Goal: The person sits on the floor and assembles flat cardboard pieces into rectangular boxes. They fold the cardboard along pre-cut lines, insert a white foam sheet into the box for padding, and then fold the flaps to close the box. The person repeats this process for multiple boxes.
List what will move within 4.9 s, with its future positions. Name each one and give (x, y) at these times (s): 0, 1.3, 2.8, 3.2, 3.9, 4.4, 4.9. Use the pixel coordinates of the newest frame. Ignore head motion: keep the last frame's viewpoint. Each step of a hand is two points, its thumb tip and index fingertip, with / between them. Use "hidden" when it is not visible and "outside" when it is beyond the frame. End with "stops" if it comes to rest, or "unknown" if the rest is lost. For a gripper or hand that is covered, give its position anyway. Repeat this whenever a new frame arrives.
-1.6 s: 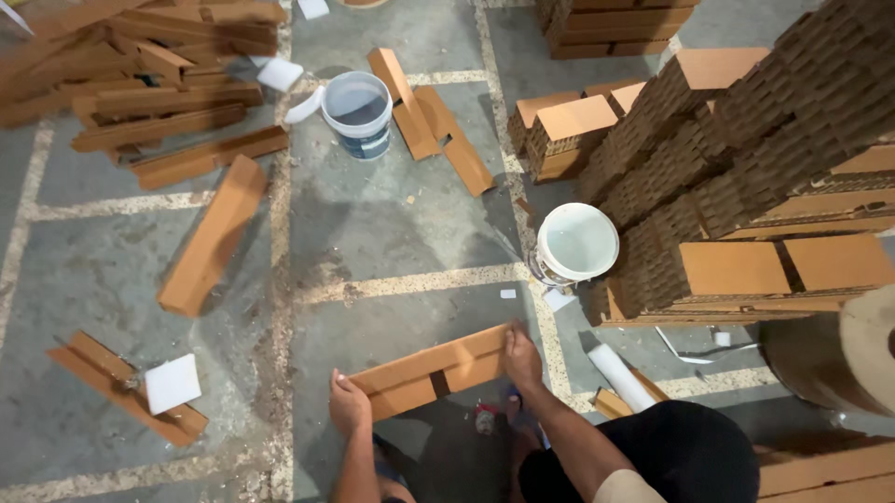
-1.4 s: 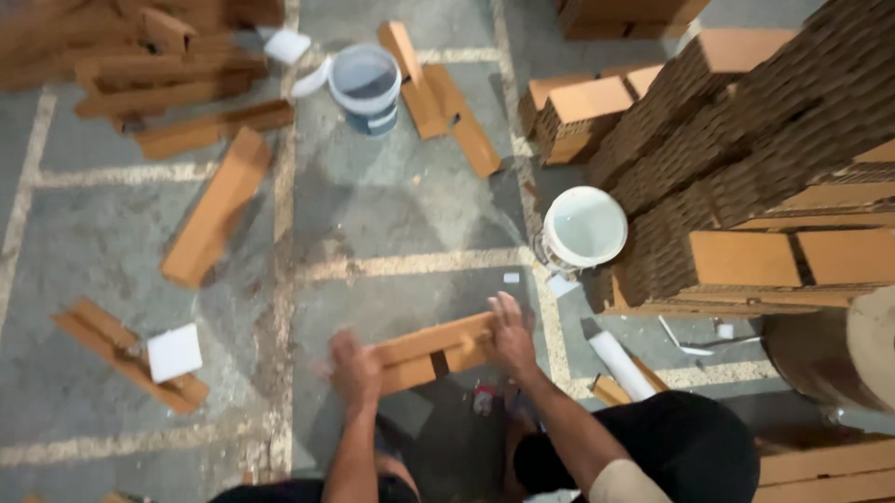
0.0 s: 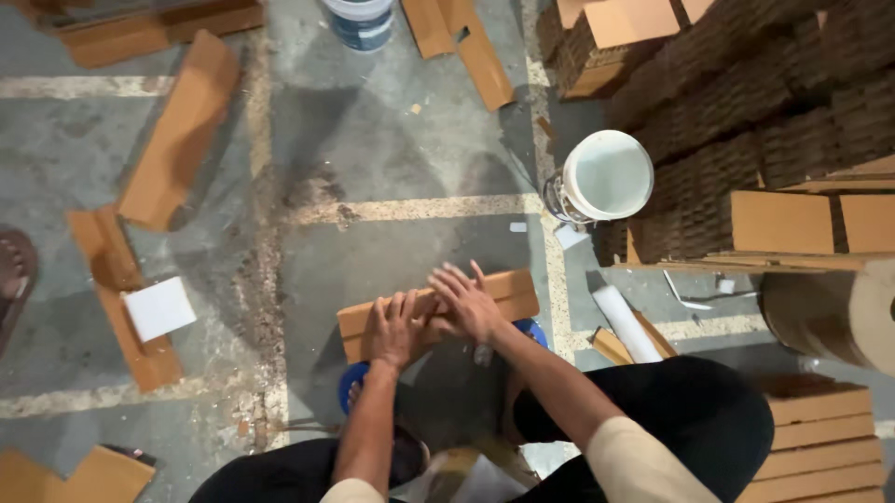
left hand: (425, 324)/(432, 294) (425, 340)/(434, 292) (448, 279)/(428, 285) (389, 283)/(369, 288) (344, 298)/(341, 309) (328, 303)/(336, 321) (339, 297)/(336, 312)
right hand: (441, 327)/(432, 277) (487, 264)/(498, 234) (472, 320)/(453, 297) (467, 326)/(451, 293) (462, 331)/(451, 293) (462, 335)/(450, 294) (497, 270)/(523, 255)

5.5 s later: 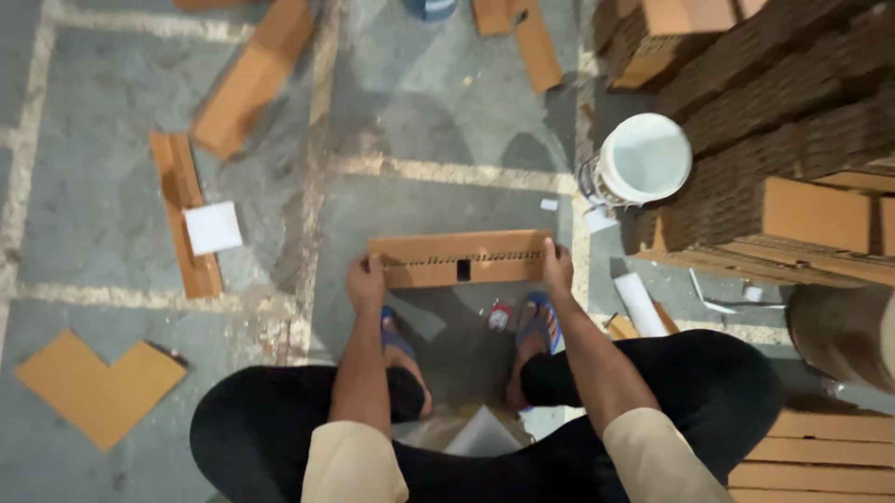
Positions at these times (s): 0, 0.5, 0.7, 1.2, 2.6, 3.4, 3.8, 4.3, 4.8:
left hand: (374, 250)/(369, 250) (448, 237)/(439, 229) (444, 227)/(434, 217) (426, 234)/(408, 227) (461, 236)/(453, 228) (403, 253)/(392, 243) (458, 233)/(447, 229) (449, 235)/(440, 224) (397, 262)/(392, 253)
right hand: (546, 229)/(550, 233) (455, 239)/(460, 227) (455, 233)/(459, 223) (478, 242)/(483, 231) (465, 234)/(469, 223) (509, 243)/(520, 228) (458, 236)/(464, 223) (465, 235)/(468, 222) (515, 251)/(523, 236)

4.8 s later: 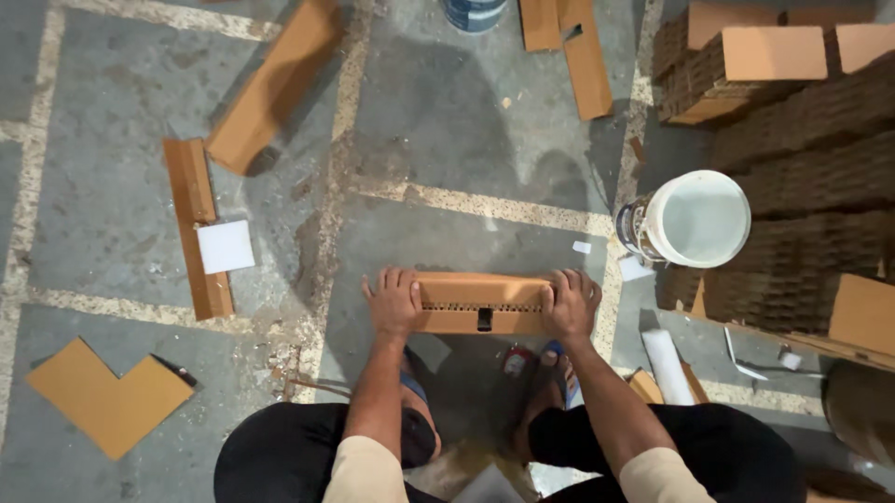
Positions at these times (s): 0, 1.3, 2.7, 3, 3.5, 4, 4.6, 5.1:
notched brown cardboard box piece: (482, 303) (487, 285) (488, 284) (489, 290) (488, 292) (491, 288) (489, 286) (496, 272)
left hand: (418, 288)/(414, 277) (428, 271)/(416, 257) (437, 272)/(423, 254) (430, 277)/(418, 260) (487, 271)/(477, 259) (478, 271)/(467, 254) (423, 266)/(407, 253) (391, 269)/(398, 284)
right hand: (543, 290)/(554, 275) (545, 273)/(557, 254) (534, 275)/(548, 253) (546, 277)/(560, 259) (493, 270)/(503, 255) (497, 277)/(505, 256) (558, 265)/(571, 248) (610, 267)/(588, 273)

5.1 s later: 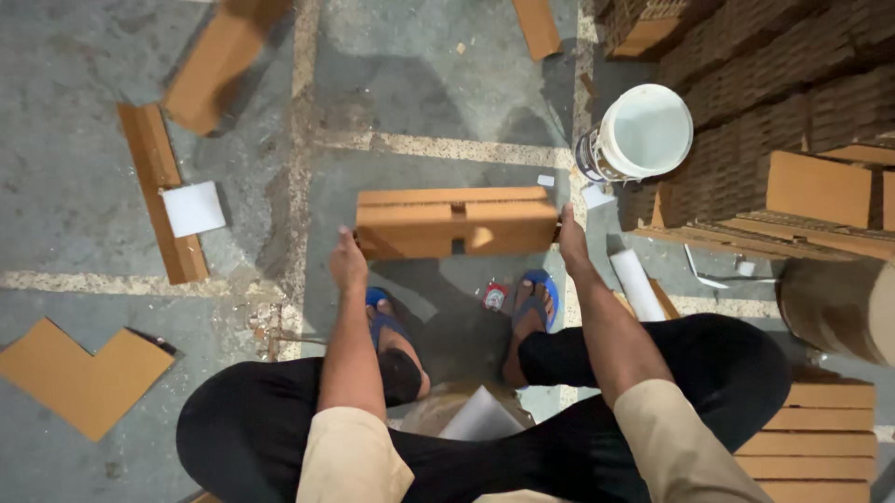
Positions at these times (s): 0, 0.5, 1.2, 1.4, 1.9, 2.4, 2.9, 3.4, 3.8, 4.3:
notched brown cardboard box piece: (457, 222) (457, 219) (456, 227) (451, 236) (453, 235) (457, 245) (452, 242) (451, 239) (460, 236) (456, 244)
left hand: (350, 227)/(360, 244) (448, 252)/(426, 193) (452, 245)/(449, 206) (431, 218)/(417, 193) (432, 210)/(409, 197) (369, 229)/(355, 219) (429, 233)/(417, 214) (452, 228)/(443, 204) (410, 238)/(391, 214) (454, 229)/(447, 205)
right hand: (568, 205)/(549, 216) (480, 250)/(501, 195) (466, 249)/(466, 202) (451, 215)/(457, 189) (439, 211)/(447, 193) (537, 198)/(539, 197) (473, 218)/(481, 195) (457, 219)/(463, 195) (512, 225)/(529, 195) (467, 211)/(475, 214)

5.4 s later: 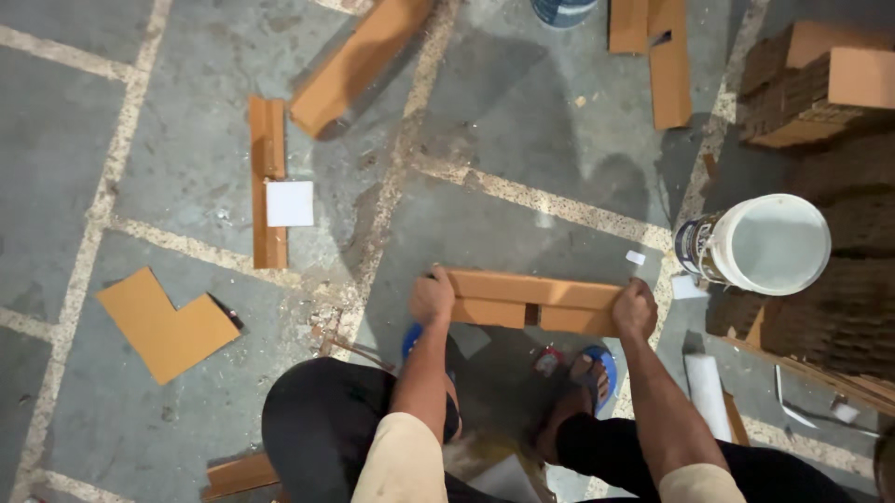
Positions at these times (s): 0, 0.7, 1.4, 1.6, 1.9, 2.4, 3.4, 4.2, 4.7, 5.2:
notched brown cardboard box piece: (533, 303) (548, 295) (550, 274) (551, 272) (553, 274) (549, 287) (562, 263) (561, 311) (565, 310) (545, 304)
left hand: (434, 260)/(433, 279) (461, 266)/(444, 249) (538, 264)/(528, 254) (514, 252)/(503, 245) (480, 250)/(471, 242) (435, 250)/(441, 252) (520, 281)/(549, 241) (533, 270)/(522, 272) (514, 269)/(492, 266) (433, 265)/(427, 279)
right hand: (636, 275)/(629, 274) (635, 285)/(660, 277) (542, 263)/(549, 252) (565, 267)/(573, 251) (610, 275)/(621, 267) (662, 280)/(643, 285) (561, 294)/(572, 247) (543, 272)/(552, 260) (581, 281)/(592, 274) (632, 294)/(640, 279)

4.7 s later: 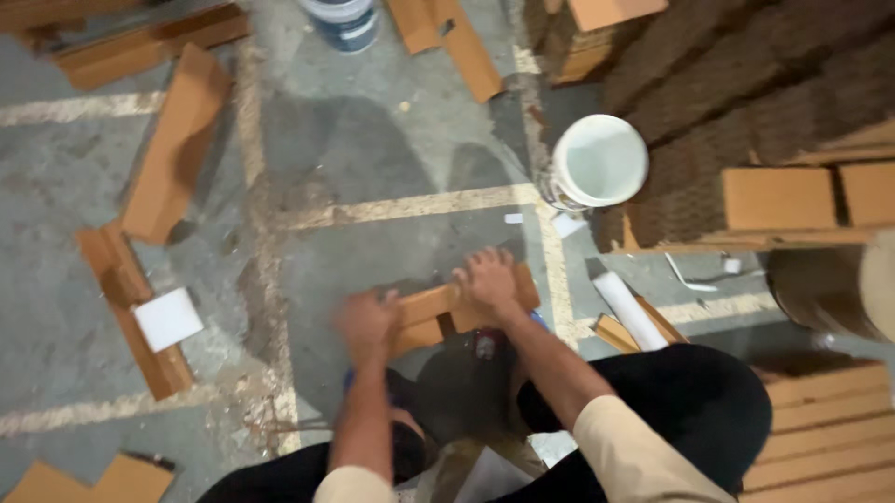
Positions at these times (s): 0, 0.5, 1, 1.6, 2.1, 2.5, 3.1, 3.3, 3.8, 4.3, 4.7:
notched brown cardboard box piece: (439, 312) (433, 310) (429, 313) (440, 301) (462, 328) (465, 316) (449, 311) (453, 298) (466, 302) (471, 310) (471, 310)
long white foam strip: (629, 312) (629, 312) (629, 312) (629, 312) (629, 312) (629, 312) (629, 312) (637, 316) (628, 307) (640, 248) (565, 181)
left hand: (392, 292)/(375, 299) (329, 323)/(335, 337) (321, 304)/(337, 326) (409, 287)/(372, 272) (502, 280)/(476, 253) (489, 269)/(462, 246) (478, 322)/(452, 271) (478, 309)/(453, 265) (503, 286)/(481, 246) (645, 302)/(630, 259) (595, 215)/(577, 197)
right hand: (459, 270)/(468, 258) (511, 256)/(514, 239) (501, 237)/(509, 230) (536, 239)/(540, 248) (730, 337)/(730, 331) outside/(860, 379) (627, 353)/(633, 343) (639, 321)/(651, 303) (634, 326)/(648, 309) (646, 280)/(640, 255) (697, 252)/(660, 226)

